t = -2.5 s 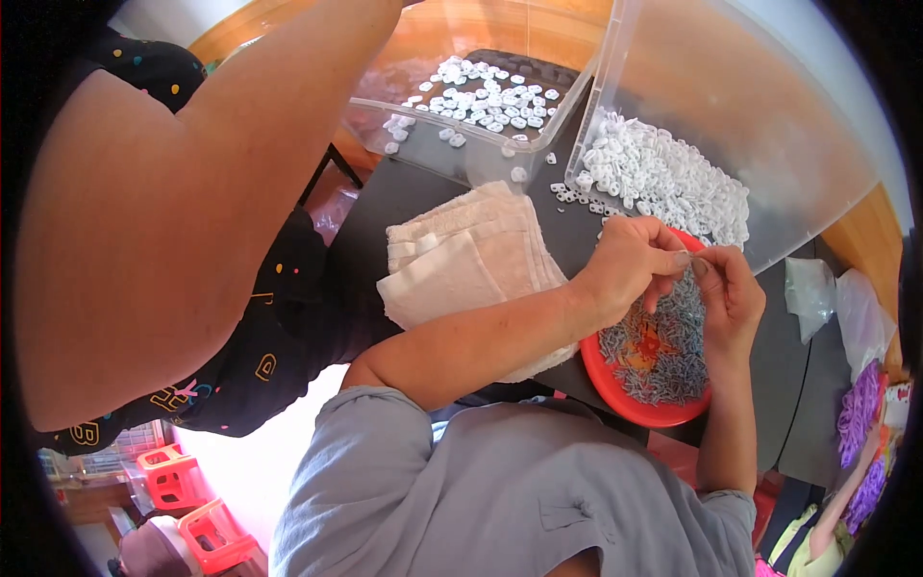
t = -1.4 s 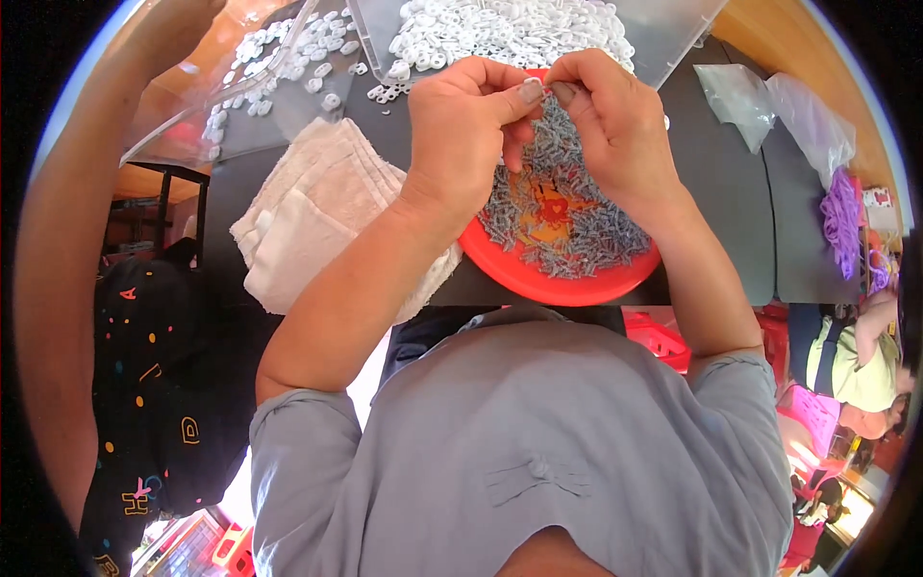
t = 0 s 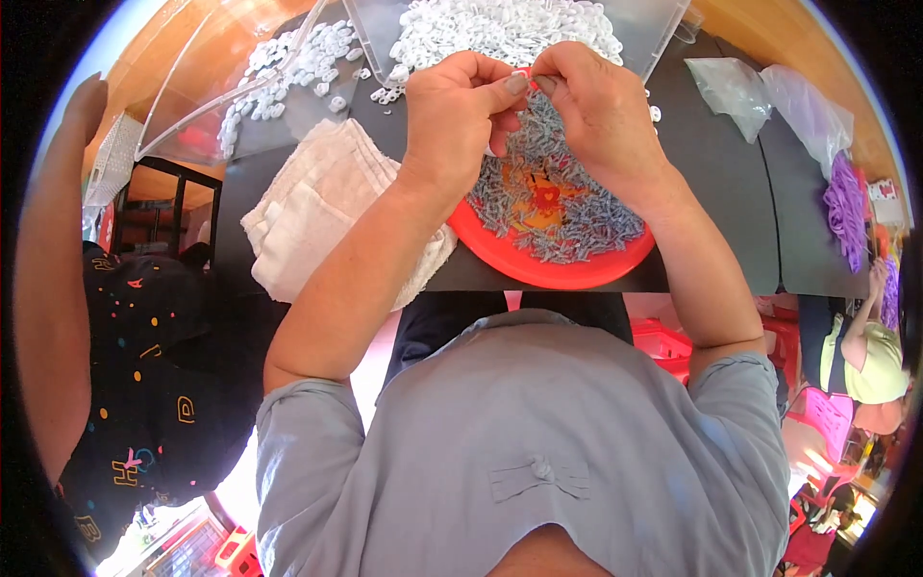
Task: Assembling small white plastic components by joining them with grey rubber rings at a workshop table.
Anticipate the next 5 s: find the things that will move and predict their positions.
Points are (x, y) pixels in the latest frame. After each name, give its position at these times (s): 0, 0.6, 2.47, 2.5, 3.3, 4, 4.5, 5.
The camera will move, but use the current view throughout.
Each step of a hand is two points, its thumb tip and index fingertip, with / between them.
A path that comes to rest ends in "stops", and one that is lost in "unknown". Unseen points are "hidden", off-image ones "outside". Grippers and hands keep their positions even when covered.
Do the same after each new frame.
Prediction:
small white plastic component: (521, 74) (505, 49) hidden hidden (537, 65) stops
small white plastic component: hidden (487, 144) (482, 121) (481, 125) (570, 62) (564, 63) (556, 65) (565, 63)
left hand: (526, 79)/(522, 85) (501, 54)/(501, 67) (473, 46)/(484, 48) (471, 48)/(483, 50) (533, 67)/(535, 73) (537, 73)/(537, 82) stops
right hand: (552, 79)/(545, 69) (538, 66)/(530, 56) (485, 128)/(480, 113) (487, 130)/(481, 115) (588, 57)/(569, 54) (579, 63)/(566, 54) (573, 69)/(560, 57) (581, 66)/(564, 53)

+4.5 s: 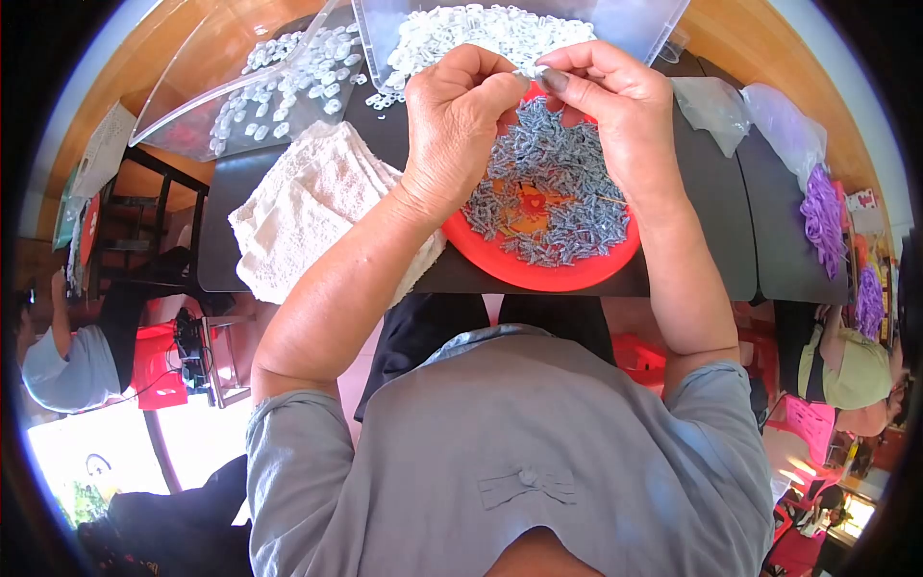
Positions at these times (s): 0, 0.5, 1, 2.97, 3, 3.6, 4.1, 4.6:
small white plastic component: (524, 74) (522, 74) (525, 74) (539, 79) (540, 80) (538, 95) (530, 99) (543, 94)
small white plastic component: (538, 71) (545, 68) (545, 68) (542, 75) (542, 76) (538, 91) (529, 97) (542, 89)
left hand: (519, 79)/(517, 85) (518, 78)/(519, 86) (519, 78)/(517, 87) (543, 92)/(534, 65) (547, 95)/(537, 66) (551, 114)/(540, 81) (548, 117)/(530, 90) (551, 112)/(543, 79)
right hand: (553, 74)/(542, 63) (559, 71)/(546, 60) (561, 70)/(548, 58) (561, 77)/(546, 84) (563, 77)/(547, 85) (561, 80)/(545, 108) (554, 88)/(541, 113) (562, 79)/(548, 100)

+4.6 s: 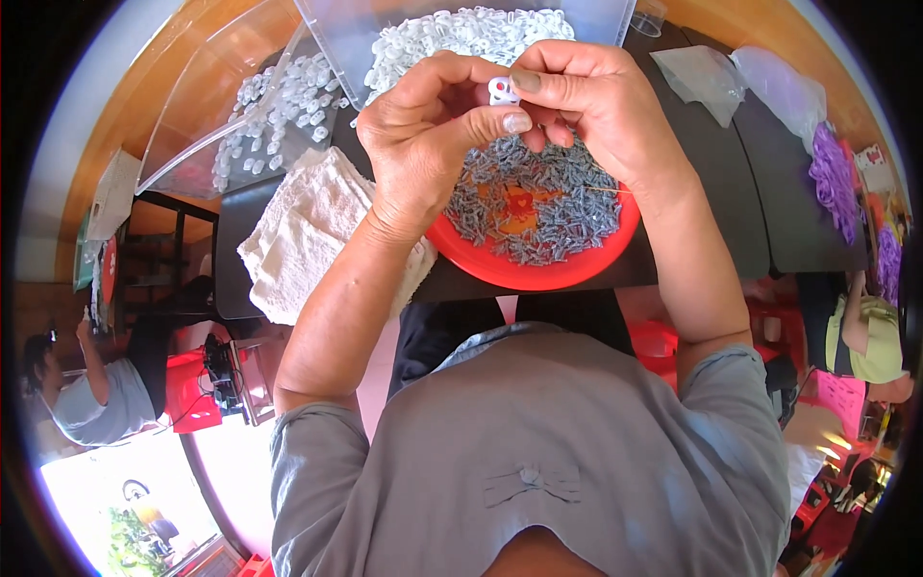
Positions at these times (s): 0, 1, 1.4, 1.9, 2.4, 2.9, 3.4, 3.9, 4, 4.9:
small white plastic component: (502, 94) (453, 77) hidden hidden hidden hidden hidden hidden hidden hidden
small white plastic component: (502, 89) (453, 74) hidden hidden hidden hidden hidden hidden hidden hidden
small white plastic component: hidden hidden hidden hidden hidden hidden hidden (500, 104) (502, 103) (491, 75)
grey rubber ring: hidden hidden hidden hidden (507, 117) (506, 103) (514, 98) (508, 88) (510, 89) (503, 72)
left hand: (514, 111)/(500, 80) (455, 78)/(439, 62) (210, 29)/(187, 25) (374, 120)/(365, 118) (402, 133)/(397, 127) (493, 116)/(492, 107) (484, 106)/(490, 111) (493, 91)/(504, 95) (494, 89)/(506, 92) (482, 81)/(491, 85)
right hand: (517, 75)/(510, 98) (511, 83)/(513, 100) (514, 151)/(512, 142) (517, 128)/(515, 124) (514, 117)/(489, 105) (520, 97)/(493, 82) (529, 94)/(497, 77) (523, 82)/(511, 72) (525, 78)/(516, 70) (513, 70)/(507, 68)

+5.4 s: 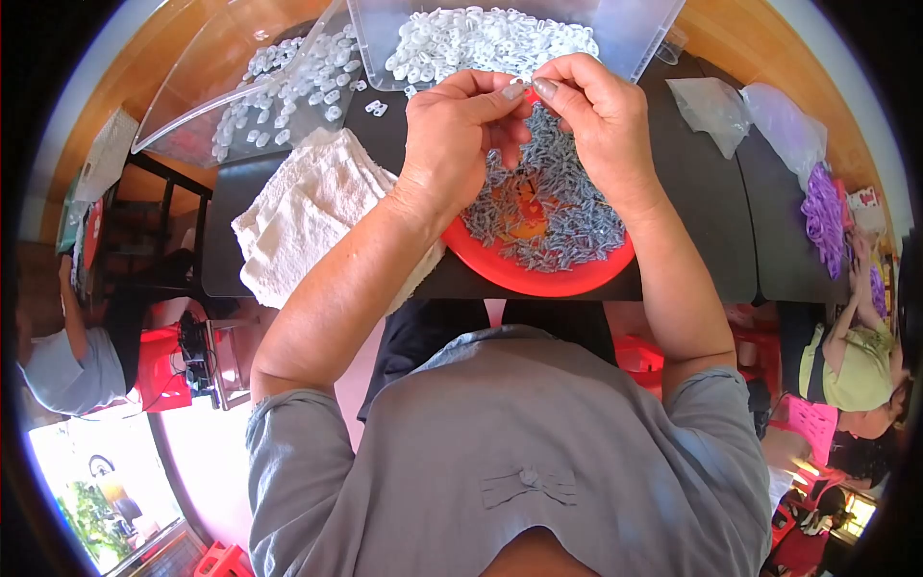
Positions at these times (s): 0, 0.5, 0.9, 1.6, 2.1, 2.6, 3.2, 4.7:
small white plastic component: (522, 82) (515, 93) (514, 89) (517, 97) (514, 103) hidden hidden (500, 87)
grey rubber ring: (531, 84) (522, 95) (524, 91) (526, 100) (521, 106) hidden hidden hidden
left hand: (512, 86)/(516, 91) (515, 97)/(516, 105) (511, 90)/(514, 97) (520, 101)/(515, 111) (514, 104)/(514, 114) (474, 73)/(475, 80) (493, 83)/(494, 90) (500, 89)/(500, 95)
right hand: (542, 81)/(540, 77) (534, 92)/(534, 90) (539, 91)/(534, 86) (546, 107)/(537, 96) (542, 107)/(530, 101) (535, 222)/(515, 210) (522, 468)/(560, 468) (535, 24)/(526, 13)

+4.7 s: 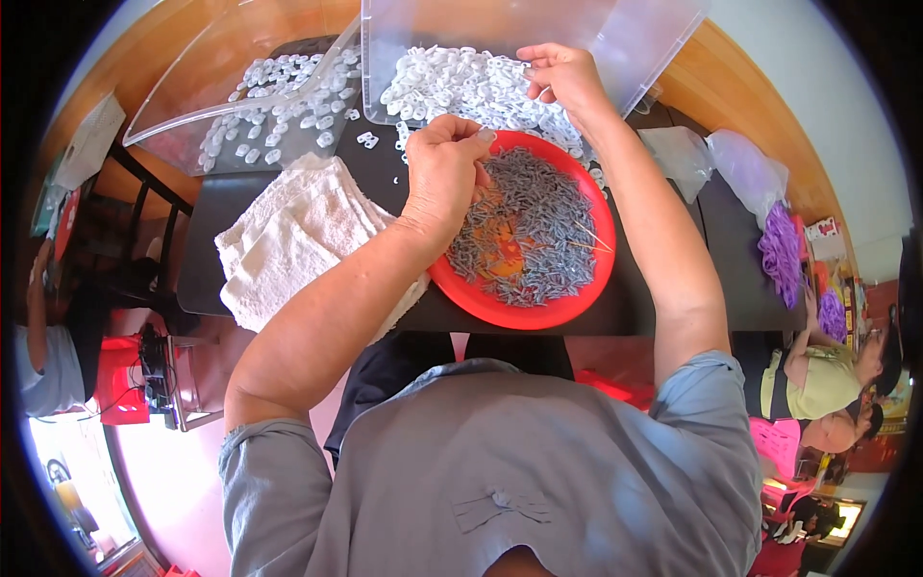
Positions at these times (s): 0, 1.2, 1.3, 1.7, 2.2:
small white plastic component: hidden (481, 89) (485, 88) (529, 108) hidden
right hand: (524, 72)/(517, 60) (491, 93)/(480, 88) (491, 90)/(482, 86) (533, 108)/(526, 111) (533, 165)/(541, 161)

